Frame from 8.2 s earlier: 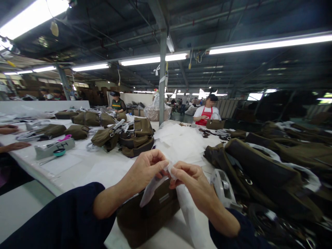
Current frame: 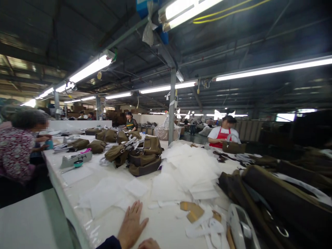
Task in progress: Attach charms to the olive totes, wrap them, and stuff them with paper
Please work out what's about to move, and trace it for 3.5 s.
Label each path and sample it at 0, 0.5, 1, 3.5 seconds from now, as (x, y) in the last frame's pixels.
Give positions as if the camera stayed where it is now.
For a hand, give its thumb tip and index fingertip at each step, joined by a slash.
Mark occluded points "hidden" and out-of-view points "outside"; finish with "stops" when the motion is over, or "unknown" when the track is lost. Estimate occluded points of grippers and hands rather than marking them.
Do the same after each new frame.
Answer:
large olive tote with wrapped handles: (288, 204) (288, 204) (288, 204) (186, 90)
left hand: (146, 218)/(142, 204) (146, 219)/(143, 205) (143, 216)/(142, 217) (141, 218)/(142, 205)

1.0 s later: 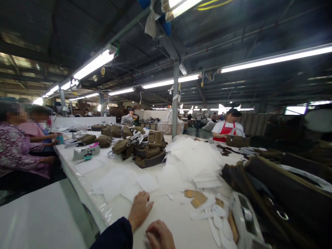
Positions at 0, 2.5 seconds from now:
large olive tote with wrapped handles: (288, 197) (189, 83)
left hand: (150, 202)/(149, 203) (148, 204)/(149, 193)
right hand: (150, 239)/(146, 237) (160, 103)/(162, 94)

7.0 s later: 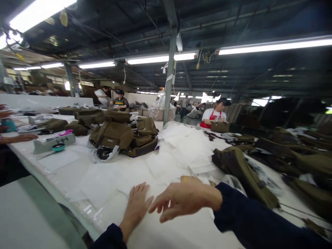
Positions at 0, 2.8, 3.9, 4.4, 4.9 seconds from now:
small olive tote: hidden (236, 166) (235, 159) (256, 150) (288, 133)
right hand: (160, 225)/(148, 214) (143, 211)/(135, 199) (227, 171)/(239, 163) (274, 145)/(273, 146) outside

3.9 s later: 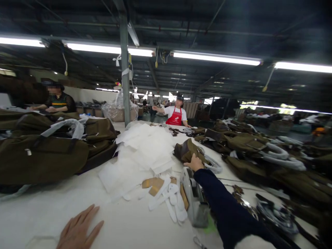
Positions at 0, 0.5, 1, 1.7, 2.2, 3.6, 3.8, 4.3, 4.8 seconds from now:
small olive tote: (191, 152) (205, 141) (223, 125) hidden hidden outside outside outside hidden
metal bag charm with dark tassel: hidden hidden hidden outside (179, 246) hidden hidden outside outside
left hand: (96, 226)/(98, 210) (100, 224)/(98, 209) (102, 227)/(103, 212) (10, 234)/(12, 238) (120, 220)/(131, 172) (148, 189)/(148, 171) (152, 193)/(152, 176) (134, 174)/(137, 166) (154, 172)/(155, 157)
right hand: (186, 164)/(195, 155) (215, 135)/(215, 136) (274, 103)/(267, 97) unknown

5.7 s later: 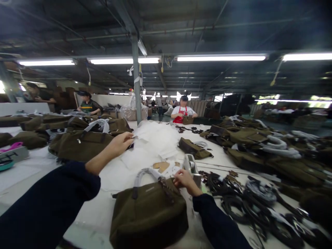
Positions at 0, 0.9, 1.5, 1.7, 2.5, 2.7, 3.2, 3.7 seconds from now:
small olive tote: (149, 213) (143, 219) stops
metal bag charm with dark tassel: (169, 188) (160, 193) (161, 194) (158, 198) (156, 189) (156, 189) (157, 194) (159, 193)
left hand: (140, 144)/(139, 141) (153, 202)/(156, 197) (164, 194)/(160, 196) (162, 191)/(161, 204) (156, 190)/(159, 196) (157, 190)/(158, 194) (158, 184)/(161, 195) (161, 192)/(161, 198)
right hand: (174, 174)/(176, 174) (164, 216)/(158, 207) (165, 217)/(160, 208) (168, 197)/(164, 197) (163, 174)/(164, 176) (166, 172)/(167, 174) (162, 195)/(162, 196) (157, 244)/(155, 221)

